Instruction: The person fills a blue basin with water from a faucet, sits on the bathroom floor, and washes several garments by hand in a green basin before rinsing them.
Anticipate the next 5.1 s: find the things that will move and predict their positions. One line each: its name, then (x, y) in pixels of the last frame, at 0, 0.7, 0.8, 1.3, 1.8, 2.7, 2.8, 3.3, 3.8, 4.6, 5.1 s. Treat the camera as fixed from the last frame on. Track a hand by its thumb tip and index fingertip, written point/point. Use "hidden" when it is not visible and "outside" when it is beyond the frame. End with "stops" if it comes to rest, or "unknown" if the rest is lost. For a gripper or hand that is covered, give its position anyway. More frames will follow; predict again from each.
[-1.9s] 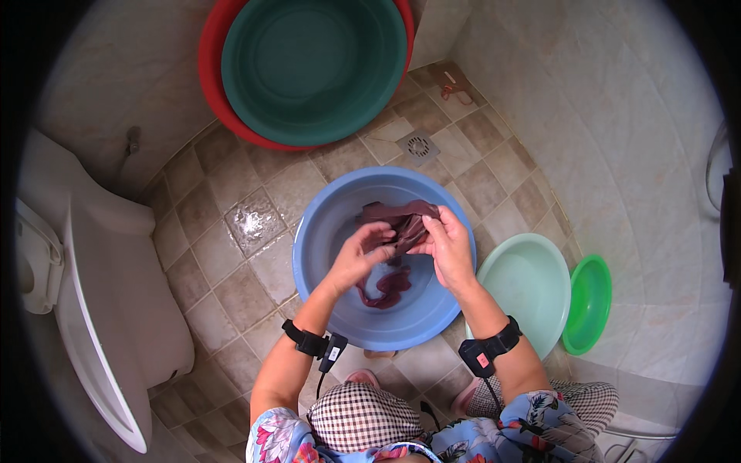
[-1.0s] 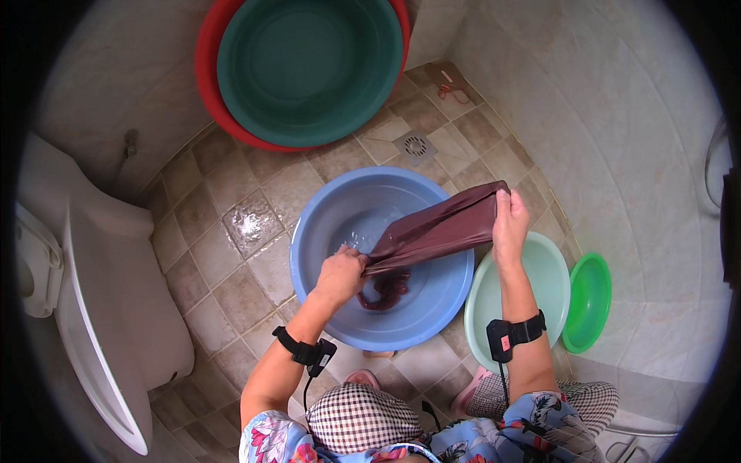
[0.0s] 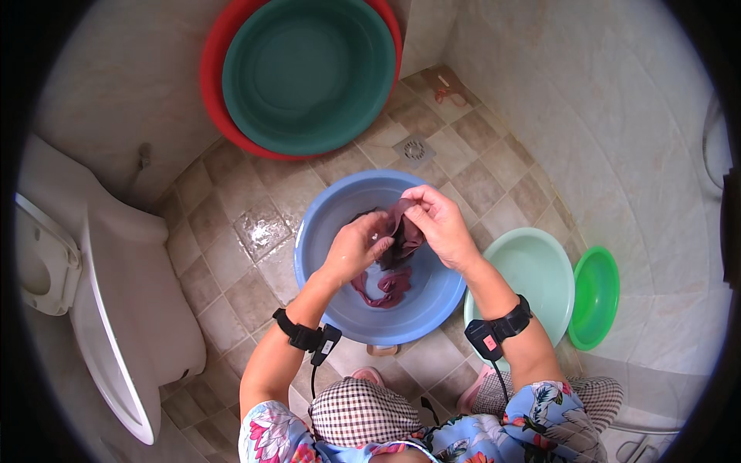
dark maroon underwear: (401, 231) (399, 229) (397, 230) (381, 229) (415, 244) (378, 219) (375, 216) (376, 212) (380, 213) (383, 215) (382, 238)
left hand: (386, 242)/(382, 216) (341, 213)/(339, 207) (333, 207)/(330, 202) (301, 206)/(297, 198) (394, 227)/(386, 209) (299, 175)/(294, 175) (283, 180)/(279, 180) (276, 213)/(279, 207) (269, 204)/(269, 203) (268, 220)/(276, 209) (294, 248)/(304, 239)
right hand: (411, 204)/(407, 200) (441, 201)/(444, 190) (448, 212)/(450, 199) (443, 195)/(438, 188) (395, 203)/(396, 199) (433, 202)/(433, 199) (434, 202)/(438, 190) (452, 185)/(448, 179) (468, 186)/(464, 180) (475, 178)/(471, 170) (461, 210)/(463, 200)

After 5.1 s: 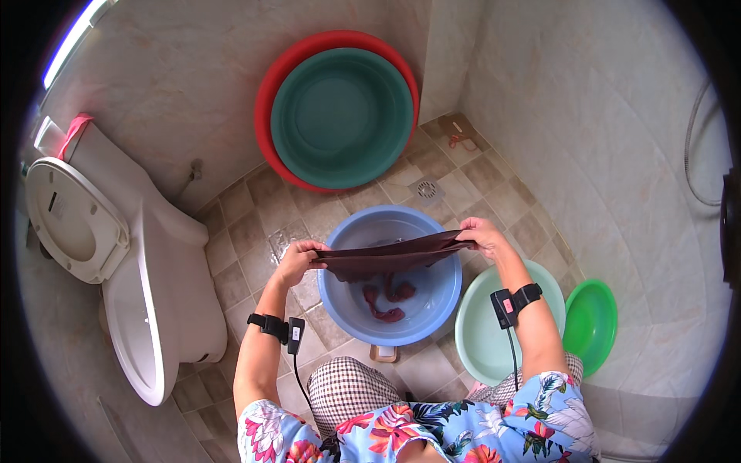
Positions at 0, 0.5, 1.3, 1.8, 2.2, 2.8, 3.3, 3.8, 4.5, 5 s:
dark maroon underwear: (390, 256) (399, 247) (392, 231) (398, 218) (388, 245) (393, 255) (381, 257) (369, 264) (375, 265) (380, 263)
left hand: (320, 258)/(329, 251) (341, 247)/(347, 237) (377, 223)/(372, 220) (400, 212)/(400, 200) (366, 245)/(363, 234) (380, 289)/(380, 279) (377, 265)/(377, 258) (370, 256)/(380, 254) (364, 256)/(364, 255) (371, 254)/(379, 256)
right hand: (457, 237)/(460, 230) (461, 241)/(465, 229) (431, 220)/(437, 219) (401, 249)/(401, 217) (406, 261)/(412, 243) (407, 267)/(407, 249) (393, 281)/(392, 265) (359, 279)/(360, 270) (392, 279)/(398, 264) (389, 274)/(399, 261)

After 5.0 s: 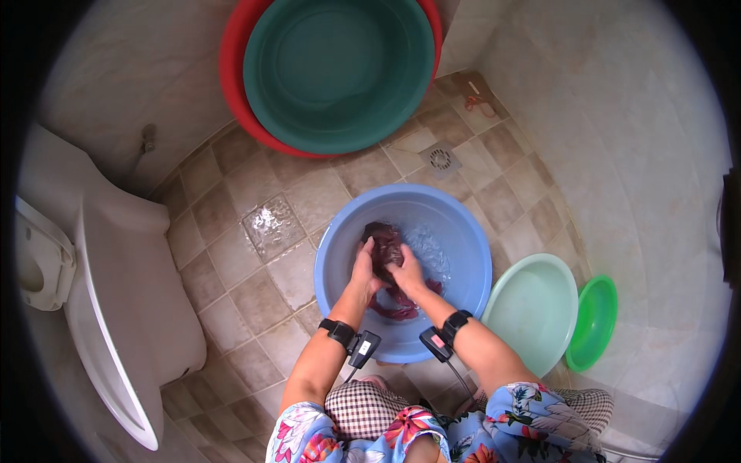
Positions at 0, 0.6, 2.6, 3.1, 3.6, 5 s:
dark maroon underwear: (384, 249) (388, 257) (386, 251) (401, 258) (421, 274) (425, 280)
left hand: (375, 239)/(383, 239) (376, 239)/(388, 238) (364, 241)/(363, 240) (393, 243)/(403, 252) (415, 253)/(422, 259) (432, 281)/(434, 293)
right hand: (395, 263)/(407, 246) (397, 230)/(404, 237) (406, 266)/(413, 255) (412, 270)/(406, 263) (438, 279)/(430, 265) (430, 244)/(418, 239)

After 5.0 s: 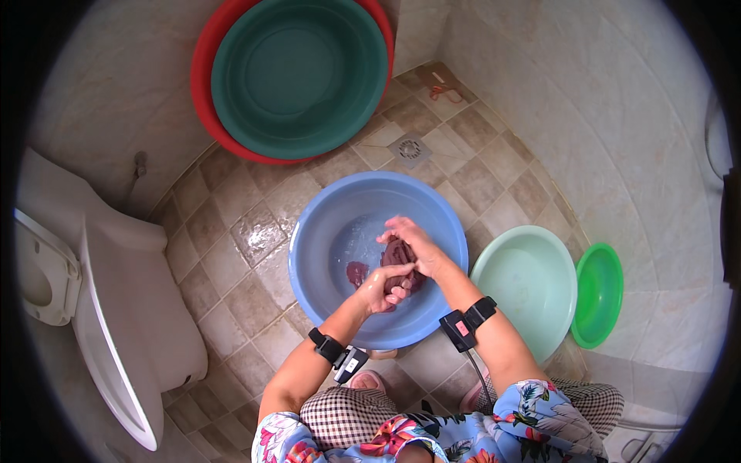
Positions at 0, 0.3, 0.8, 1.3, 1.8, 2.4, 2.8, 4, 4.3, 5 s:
dark maroon underwear: (398, 264) (406, 265) (397, 266) (384, 261) (381, 247) (490, 239) (475, 247) (470, 248) stops
small maroon sock: (358, 275) (358, 275) (358, 275) (358, 275) (358, 275) (358, 275) (358, 275) (373, 290) (367, 254) (359, 261)
small maroon sock: (403, 289) (403, 289) (403, 289) (403, 289) (403, 289) (403, 289) (403, 289) (391, 271) (395, 253) (390, 240)
left hand: (405, 264)/(410, 277) (402, 262)/(419, 278) (416, 276)/(415, 277) (404, 272)/(400, 272) (402, 258)/(389, 242) (418, 281)/(408, 268) (406, 278)/(402, 272) (366, 271)/(362, 262) (353, 240)/(360, 241) (337, 251)/(344, 248)
right hand: (396, 226)/(387, 225) (410, 243)/(394, 239) (379, 251)/(385, 242) (386, 236)/(384, 237) (386, 254)/(394, 238) (494, 240)/(491, 215) (457, 261)/(441, 238) (400, 258)/(398, 255) (398, 239)/(391, 235) (389, 242)/(389, 243)

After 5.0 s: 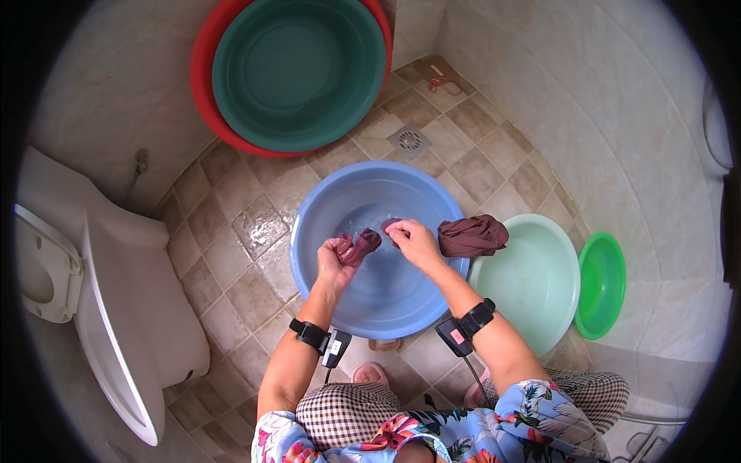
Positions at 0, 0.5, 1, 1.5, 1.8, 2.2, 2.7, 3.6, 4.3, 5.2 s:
small maroon sock: (360, 247) (342, 246) (368, 240) (351, 253) (353, 249) (356, 242) (359, 235) hidden hidden (361, 242)
small maroon sock: (393, 229) (377, 243) (389, 243) (354, 262) (358, 255) (363, 243) (370, 231) hidden hidden (366, 256)
left hand: (340, 241)/(347, 238) (330, 238)/(335, 235) (354, 252)/(357, 252) (349, 242)/(361, 243) (345, 243)/(353, 248) (342, 244)/(352, 251) (338, 238)/(341, 239) (354, 241)/(361, 243) (348, 243)/(357, 247) (350, 249)/(355, 246)
right hand: (391, 231)/(391, 232) (385, 232)/(385, 231) (397, 256)/(401, 247) (363, 264)/(359, 262) (329, 276)/(339, 270) (329, 262)/(346, 261) (385, 242)/(392, 237) (342, 277)/(351, 273) (348, 252)/(354, 253) (379, 263)/(387, 255)

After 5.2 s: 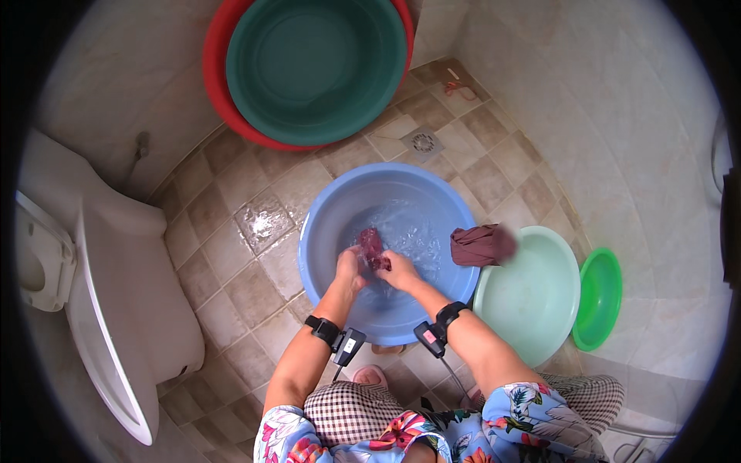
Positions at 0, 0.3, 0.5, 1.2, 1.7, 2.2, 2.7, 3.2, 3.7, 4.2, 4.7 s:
small maroon sock: (368, 242) (367, 250) (368, 248) (369, 241) (371, 236) (385, 248) (394, 240) hidden hidden hidden hidden
small maroon sock: (380, 259) (380, 261) (380, 259) (380, 254) (380, 250) (393, 247) (403, 230) hidden hidden hidden hidden
left hand: (357, 248)/(360, 245) (362, 246)/(371, 246) (364, 243)/(365, 249) (353, 243)/(364, 250) (358, 242)/(354, 239) (383, 263)/(383, 233) (392, 248)/(401, 245) (398, 267)/(397, 262) (399, 273)/(397, 253) (404, 277)/(394, 279) (397, 275)/(394, 267)
right hand: (385, 264)/(393, 256) (376, 266)/(377, 258) (352, 277)/(358, 271) (342, 263)/(353, 261) (387, 260)/(393, 248) (386, 254)/(385, 244) (402, 236)/(407, 217) (405, 267)/(387, 246) (402, 279)/(409, 279) (406, 268)/(396, 257) (399, 289)/(407, 291)

